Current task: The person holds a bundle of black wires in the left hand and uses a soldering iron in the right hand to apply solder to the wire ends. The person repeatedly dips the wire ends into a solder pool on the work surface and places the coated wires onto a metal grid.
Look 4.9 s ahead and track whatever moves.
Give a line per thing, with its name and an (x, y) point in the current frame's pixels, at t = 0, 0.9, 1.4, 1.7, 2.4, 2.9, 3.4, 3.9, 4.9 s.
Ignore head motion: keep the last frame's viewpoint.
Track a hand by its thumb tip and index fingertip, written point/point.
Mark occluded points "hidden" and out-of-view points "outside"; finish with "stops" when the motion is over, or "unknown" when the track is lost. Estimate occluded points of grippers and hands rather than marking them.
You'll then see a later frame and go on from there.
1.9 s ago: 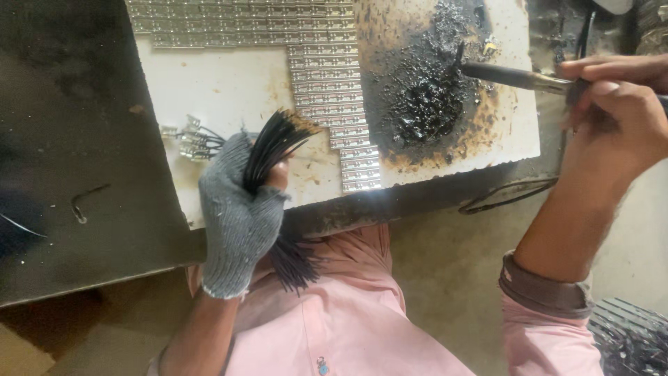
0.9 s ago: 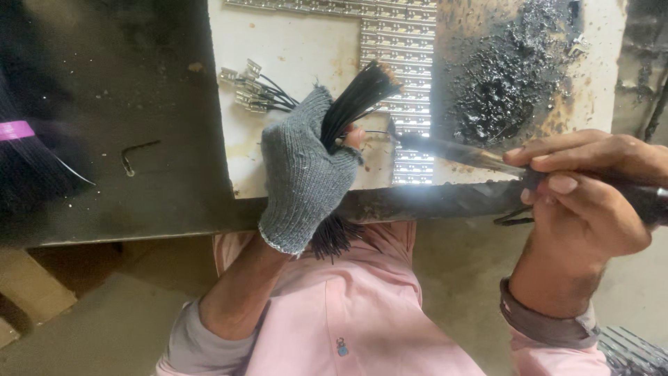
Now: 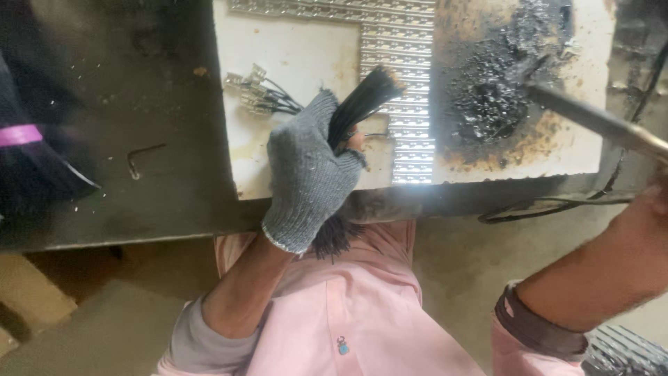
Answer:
bundle of black wires: (340, 136) (313, 152) (334, 127) (343, 126) (344, 126) (217, 131) (281, 118) (310, 111) (295, 114)
soldering iron: (631, 138) (624, 123) (517, 161) (504, 152) (614, 138) (636, 98) (587, 141) (480, 135) (647, 103)
left hand: (360, 130)/(343, 126) (350, 139)/(343, 136) (362, 116)/(350, 119) (360, 117)/(356, 118) (357, 124)/(350, 117) (257, 112)/(257, 94) (312, 105)/(315, 96) (328, 99)/(327, 93) (314, 106)/(313, 98)
right hand: (660, 181)/(638, 177) (666, 140)/(666, 142) (562, 156)/(571, 169) (554, 148)/(544, 166) (643, 172)/(616, 171) outside outside/(640, 147) (537, 123)/(529, 140) outside

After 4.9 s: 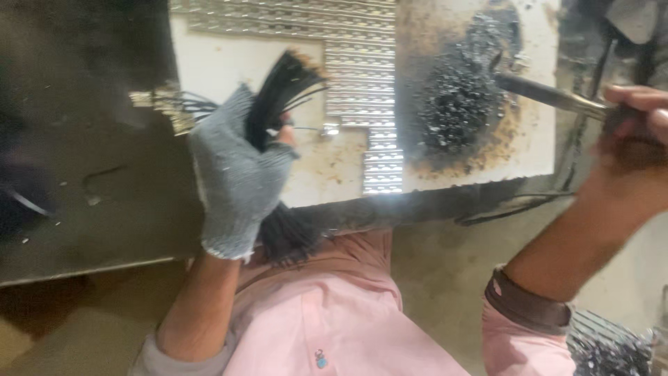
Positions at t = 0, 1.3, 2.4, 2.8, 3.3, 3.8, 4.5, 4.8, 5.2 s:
bundle of black wires: (261, 131) (294, 129) (257, 138) (211, 164) (294, 135) (305, 132) (307, 132) (297, 138) (173, 146)
soldering iron: (590, 109) (456, 145) (582, 103) (576, 95) (519, 160) (461, 147) (543, 126) (603, 104) (572, 84)
left hand: (281, 122)/(279, 114) (307, 116)/(301, 109) (272, 135)/(273, 121) (235, 143)/(234, 130) (323, 124)/(310, 122) (319, 124)/(308, 118) (322, 124)/(310, 122) (316, 129)/(309, 128) (194, 118)/(187, 105)
right hand: (646, 130)/(623, 124) (519, 137)/(505, 158) (653, 120)/(628, 118) (640, 115)/(618, 110) (592, 168)/(582, 167) (514, 151)/(504, 161) (597, 142)/(572, 145) (647, 127)/(625, 123) (635, 92)/(613, 94)

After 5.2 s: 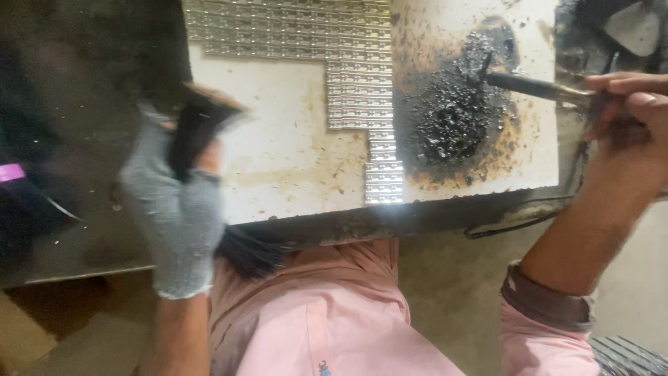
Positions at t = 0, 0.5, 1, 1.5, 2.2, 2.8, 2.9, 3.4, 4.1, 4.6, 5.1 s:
bundle of black wires: (186, 159) (270, 128) (276, 128) (280, 126) (140, 133) (287, 138) (284, 129) (292, 128) (295, 127) (281, 128) (237, 174)
soldering iron: (576, 97) (499, 148) (435, 142) (451, 122) (582, 97) (568, 137) (539, 150) (448, 143) (447, 155) (594, 112) (573, 105)
left hand: (205, 134)/(199, 122) (296, 113)/(293, 113) (292, 118)/(290, 111) (292, 118)/(290, 105) (173, 121)/(173, 102) (309, 124)/(307, 131) (305, 120)/(310, 114) (302, 125)/(302, 114) (303, 124)/(297, 117) (290, 123)/(292, 119) (261, 156)/(259, 155)
right hand: (641, 104)/(618, 107) (575, 153)/(556, 160) (487, 132)/(468, 143) (516, 120)/(493, 126) (654, 111)/(628, 112) (643, 143)/(617, 141) (613, 156)/(595, 156) (501, 129)/(495, 145) (489, 148)/(471, 147) (667, 130)/(644, 127) (645, 123)/(621, 126)

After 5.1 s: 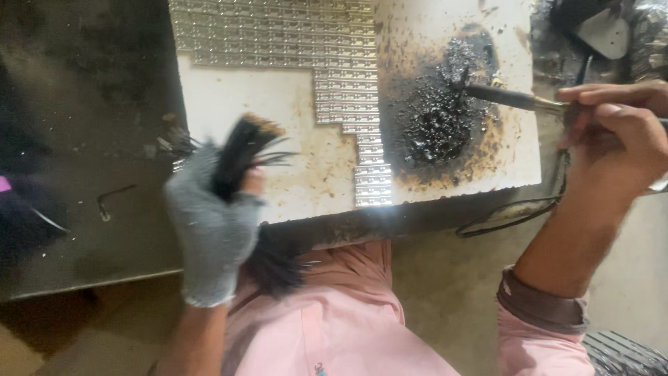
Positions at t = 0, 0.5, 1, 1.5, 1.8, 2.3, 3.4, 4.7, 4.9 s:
bundle of black wires: (228, 180) (292, 137) (294, 139) (302, 139) (299, 137) (295, 139) (258, 125) (271, 124) (269, 125)
soldering iron: (551, 107) (493, 158) (447, 143) (435, 148) (435, 152) (582, 110) (469, 141) (519, 110) (582, 113)
left hand: (252, 162)/(249, 161) (310, 126)/(308, 127) (312, 130)/(308, 128) (312, 132)/(310, 127) (310, 136)/(305, 130) (305, 137)/(300, 133) (283, 107)/(276, 114) (283, 115)/(275, 110) (282, 116)/(274, 113)
right hand: (618, 122)/(596, 125) (559, 163)/(550, 176) (503, 130)/(493, 149) (478, 136)/(467, 146) (459, 148)/(442, 156) (646, 120)/(622, 120) (531, 135)/(525, 145) (563, 119)/(544, 122) (627, 132)/(603, 129)

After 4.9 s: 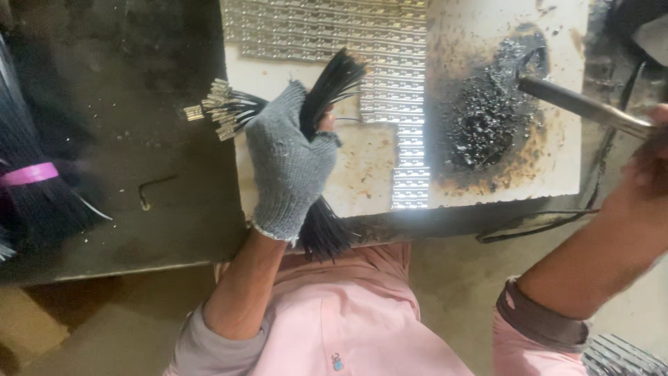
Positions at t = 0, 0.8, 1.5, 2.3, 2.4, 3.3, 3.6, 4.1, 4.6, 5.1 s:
bundle of black wires: (312, 121) (307, 144) (322, 122) (323, 122) (321, 123) (328, 144) (338, 125) (344, 126) (346, 124) (293, 140)
soldering iron: (626, 123) (598, 110) (481, 132) (597, 107) (623, 103) (565, 141) (513, 151) (496, 154) (584, 120) (600, 110)
left hand: (326, 113)/(319, 109) (329, 132)/(331, 125) (342, 118)/(333, 116) (340, 119)/(330, 112) (340, 119)/(330, 114) (347, 130)/(347, 129) (356, 115)/(350, 117) (352, 121)/(346, 121) (351, 120)/(349, 116) (307, 127)/(308, 121)
right hand: outside/(647, 142) (658, 125)/(635, 124) (541, 129)/(523, 137) (661, 133)/(630, 121) outside/(647, 117) (637, 150)/(618, 159) (569, 149)/(563, 163) (516, 146)/(504, 139) (630, 131)/(613, 141) outside/(646, 127)

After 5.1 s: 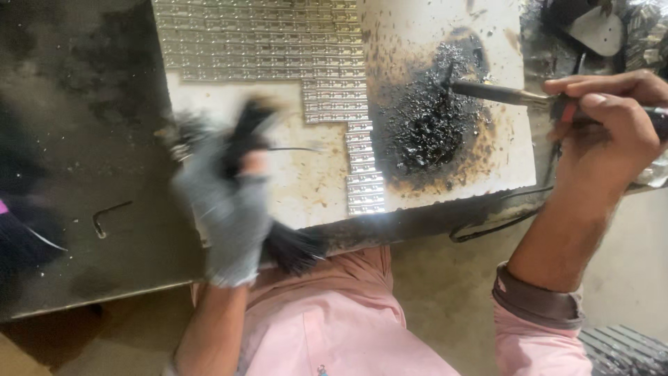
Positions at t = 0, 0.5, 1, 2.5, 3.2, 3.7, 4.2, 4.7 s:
bundle of black wires: (238, 157) (220, 157) (246, 126) (168, 149) (264, 138) (256, 125) (274, 124) (275, 123)
soldering iron: (541, 101) (542, 107) (442, 134) (550, 109) (551, 114) (461, 131) (432, 121) (410, 135)
left hand: (251, 142)/(252, 137) (247, 149)/(247, 138) (272, 113)/(267, 108) (200, 139)/(202, 123) (287, 121)/(284, 118) (286, 112)/(283, 105) (292, 115)/(289, 113) (289, 117)/(287, 113)
right hand: (605, 112)/(585, 113) (600, 113)/(584, 117) (506, 120)/(495, 144) (619, 120)/(597, 122) (602, 121)/(587, 125) (516, 121)/(512, 133) (490, 114)/(481, 128) (425, 118)/(407, 118)

